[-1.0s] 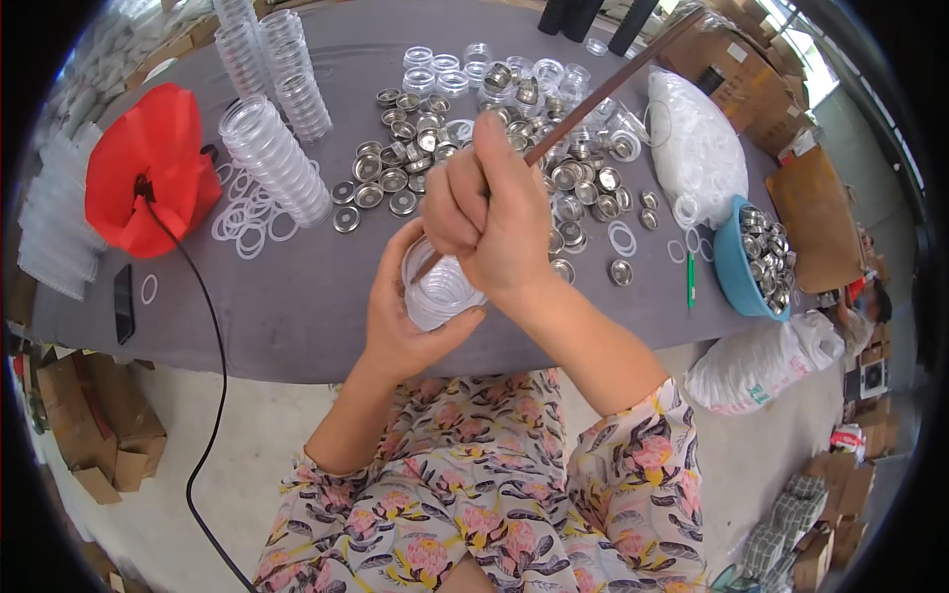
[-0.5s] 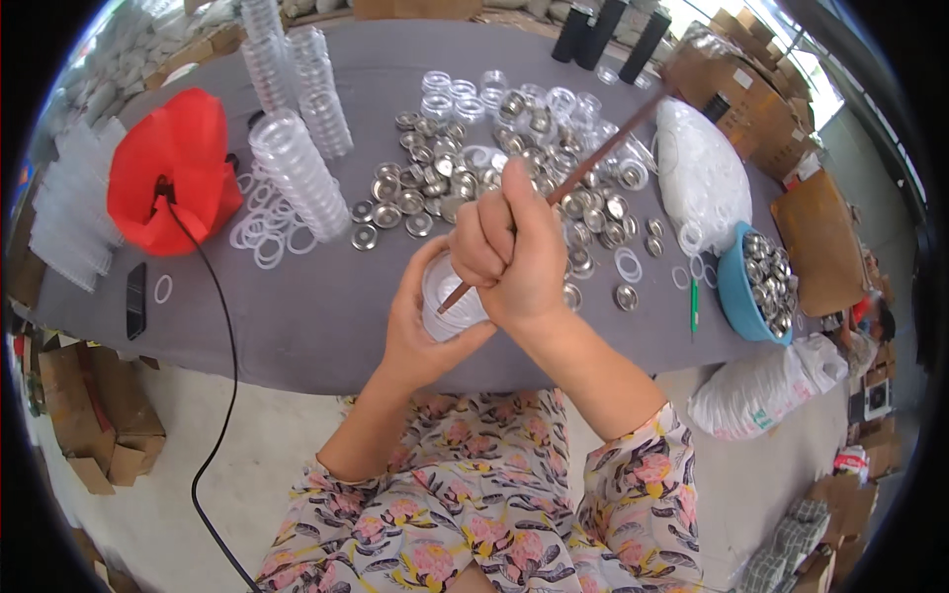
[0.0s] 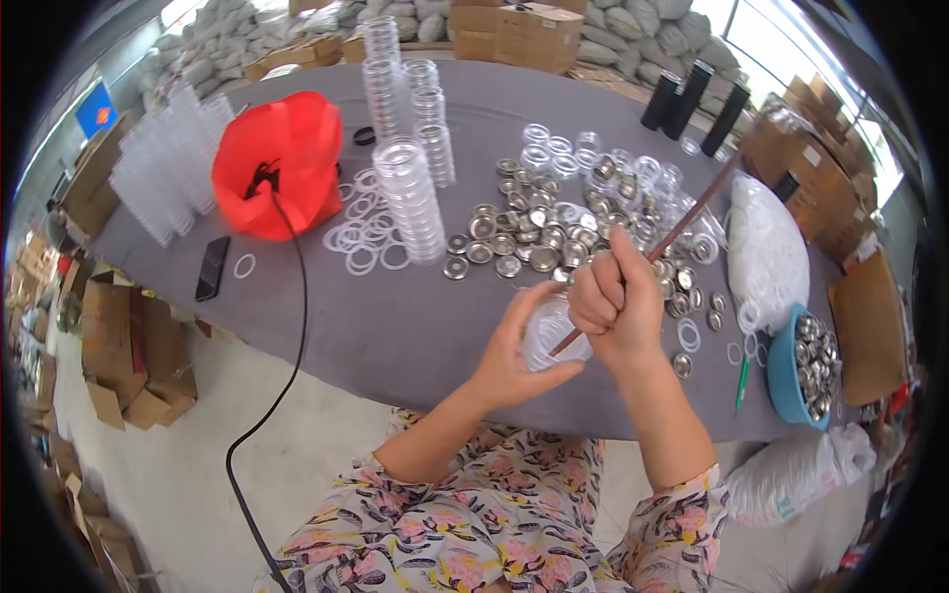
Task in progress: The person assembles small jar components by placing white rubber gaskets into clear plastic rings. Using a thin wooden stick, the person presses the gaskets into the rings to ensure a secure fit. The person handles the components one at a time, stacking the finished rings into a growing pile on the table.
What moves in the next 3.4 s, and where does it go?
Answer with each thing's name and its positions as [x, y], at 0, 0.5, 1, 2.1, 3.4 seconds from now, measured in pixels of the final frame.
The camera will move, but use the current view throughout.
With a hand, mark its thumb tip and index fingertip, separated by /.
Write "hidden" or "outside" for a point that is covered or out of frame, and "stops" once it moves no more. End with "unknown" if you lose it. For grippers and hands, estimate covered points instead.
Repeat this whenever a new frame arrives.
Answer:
stack of clear plastic rings: [552, 334] [550, 334] [557, 329] [517, 348] [503, 316]
thin brown wooden stick: [663, 245] [662, 245] [658, 220] [633, 347] hidden
left hand: [575, 370]/[555, 288] [568, 366]/[546, 286] [577, 355]/[549, 278] [468, 387]/[437, 326] [506, 371]/[496, 330]
right hand: [620, 224]/[623, 299] [610, 231]/[623, 310] [589, 203]/[590, 281] [601, 341]/[595, 348] [523, 335]/[506, 303]

